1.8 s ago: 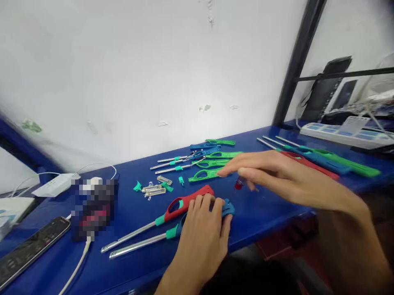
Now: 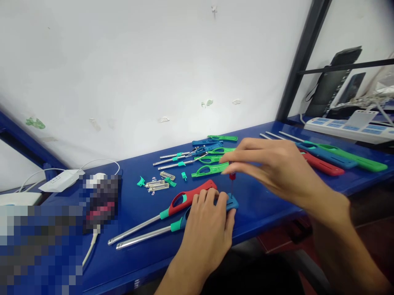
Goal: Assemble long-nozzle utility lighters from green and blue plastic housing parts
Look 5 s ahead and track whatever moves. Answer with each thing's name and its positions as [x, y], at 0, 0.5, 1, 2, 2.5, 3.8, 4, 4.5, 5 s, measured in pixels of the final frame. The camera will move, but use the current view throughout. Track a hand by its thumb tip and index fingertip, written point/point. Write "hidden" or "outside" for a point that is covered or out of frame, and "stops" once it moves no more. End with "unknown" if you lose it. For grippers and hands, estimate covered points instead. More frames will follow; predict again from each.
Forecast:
blue long-nozzle lighter: [182, 223] [182, 223] [184, 227] [189, 221] hidden [244, 166] [240, 166] [238, 165] [228, 168]
red and purple screwdriver: [232, 176] [236, 177] [267, 163] [265, 166] stops
left hand: [230, 208]/[228, 205] [230, 208]/[227, 204] [230, 215]/[229, 196] [156, 215]/[170, 219] [162, 212]/[166, 217] [151, 218]/[169, 207] [152, 220]/[174, 210] [161, 213]/[178, 204] [240, 219]/[219, 176]
right hand: [230, 170]/[220, 167] [233, 172]/[236, 168] [271, 168]/[273, 164] [214, 232]/[199, 214] unknown

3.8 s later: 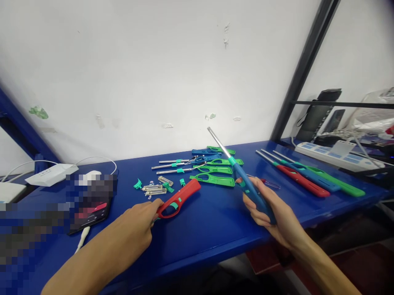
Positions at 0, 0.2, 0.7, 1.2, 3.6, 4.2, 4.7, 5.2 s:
blue long-nozzle lighter: [243, 179] [239, 179] [238, 178] [229, 179] [239, 197] [242, 199] stops
red long-nozzle lighter: [167, 210] [169, 211] [177, 214] [173, 212] [175, 215] [189, 215] [208, 181] [203, 182]
left hand: [145, 224]/[163, 214] [147, 226]/[170, 217] [157, 219]/[174, 211] [238, 230]/[219, 186] [164, 219]/[171, 218] [176, 204]/[191, 213] [191, 192]/[199, 186] unknown
right hand: [252, 179]/[238, 182] [246, 184]/[236, 185] [241, 188]/[233, 185] [239, 198]/[226, 185] [251, 206]/[247, 189] [204, 243]/[190, 210] [215, 193]/[204, 186] [211, 197]/[200, 188]

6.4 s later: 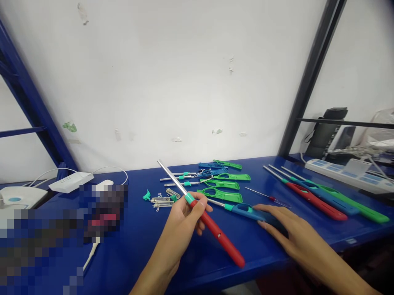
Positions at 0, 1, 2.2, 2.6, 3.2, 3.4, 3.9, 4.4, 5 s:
blue long-nozzle lighter: [243, 211] [220, 217] [285, 185] [289, 183] [280, 197] stops
red long-nozzle lighter: [202, 214] [213, 221] [277, 190] [280, 189] [276, 192] stops
red and purple screwdriver: [271, 198] [271, 198] [271, 198] [271, 198] [271, 198] [271, 198] [271, 198] [257, 201] [248, 205]
green housing half: [222, 195] [222, 195] [222, 195] [222, 195] [221, 202] [227, 217] [205, 230] stops
left hand: [209, 195]/[206, 201] [219, 201]/[217, 202] [209, 202]/[210, 200] [211, 205]/[215, 209] [184, 210]/[182, 224] [172, 212]/[174, 214] [174, 224]/[172, 208] [149, 208]/[151, 206] [152, 208]/[154, 207]
right hand: [260, 220]/[254, 207] [238, 239]/[231, 220] [290, 193]/[290, 186] [290, 187]/[292, 182] [240, 214]/[232, 202] [248, 224]/[237, 212] [258, 199]/[250, 192] [255, 203]/[252, 200] [249, 207]/[244, 202]

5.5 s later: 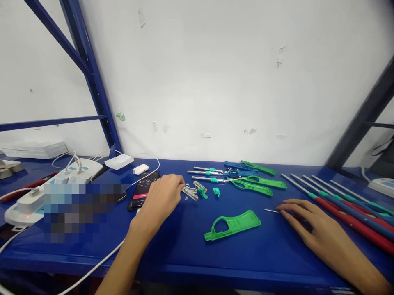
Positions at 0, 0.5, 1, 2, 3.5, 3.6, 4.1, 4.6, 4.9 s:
red and purple screwdriver: [281, 212] [281, 212] [281, 212] [287, 217] [290, 220] stops
clear fuel tank: [191, 194] [197, 191] [198, 198] [203, 207] [203, 207] [203, 207] [206, 186] stops
left hand: [180, 184]/[182, 189] [188, 184]/[190, 190] [191, 187]/[193, 193] [186, 198]/[186, 196] [177, 196]/[181, 202] [178, 194]/[182, 201] [191, 180]/[195, 183] [200, 178]/[197, 178] [200, 182]/[195, 180]
right hand: [285, 215]/[277, 209] [282, 215]/[277, 209] [282, 216]/[277, 209] [280, 219]/[274, 214] [235, 214]/[230, 204] [215, 208]/[211, 199] [209, 189]/[210, 189] [211, 185]/[213, 182] [211, 188]/[211, 185]

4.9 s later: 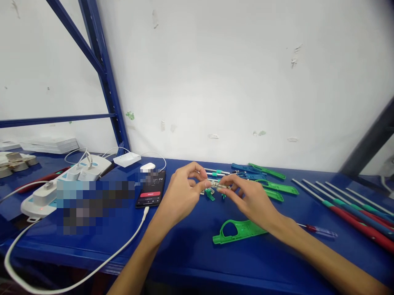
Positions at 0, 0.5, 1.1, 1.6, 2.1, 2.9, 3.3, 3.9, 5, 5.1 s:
clear fuel tank: [216, 185] [217, 187] [217, 188] [213, 193] [215, 190] [242, 189] stops
left hand: [211, 182]/[205, 181] [210, 184]/[201, 183] [211, 184]/[199, 183] [211, 196]/[201, 191] [215, 188]/[200, 189] [194, 186]/[198, 195] [188, 187]/[189, 195] [188, 184]/[190, 193] [209, 182]/[218, 173] [213, 185]/[222, 172]
right hand: [220, 190]/[221, 187] [221, 190]/[221, 186] [222, 191]/[219, 188] [233, 199]/[215, 193] [225, 197]/[215, 189] [240, 188]/[245, 188] [236, 181]/[231, 182] [238, 177]/[240, 171] [226, 179]/[225, 171] [224, 181]/[223, 175]

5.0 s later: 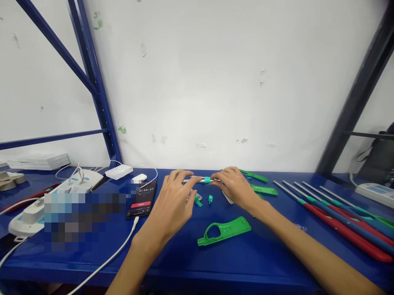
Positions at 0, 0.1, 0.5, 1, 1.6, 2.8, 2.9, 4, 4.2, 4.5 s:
green housing half: [226, 231] [226, 231] [226, 231] [226, 231] [226, 231] [231, 230] [233, 230] [217, 221] stops
green housing half: [259, 198] [259, 198] [259, 198] [259, 198] [259, 198] [248, 194] [248, 195] [234, 237] [227, 248] [229, 247]
metal nozzle with teal collar: [207, 180] [205, 182] [197, 185] [185, 192] [189, 218] [179, 212] [179, 212] [179, 212] [183, 209] [179, 211]
left hand: [194, 188]/[201, 180] [198, 191]/[205, 179] [193, 189]/[200, 181] [186, 194]/[191, 192] [185, 219]/[189, 221] [199, 236]/[200, 238] [200, 232]/[201, 233] [190, 193]/[196, 198] [185, 202]/[188, 202] [179, 212]/[181, 212]
right hand: [212, 184]/[211, 177] [209, 186]/[209, 181] [209, 188]/[202, 180] [208, 193]/[206, 187] [212, 213]/[212, 215] [238, 192]/[240, 187] [239, 195]/[240, 190] [234, 251]/[221, 235] [225, 266]/[215, 247] [230, 261]/[216, 235]

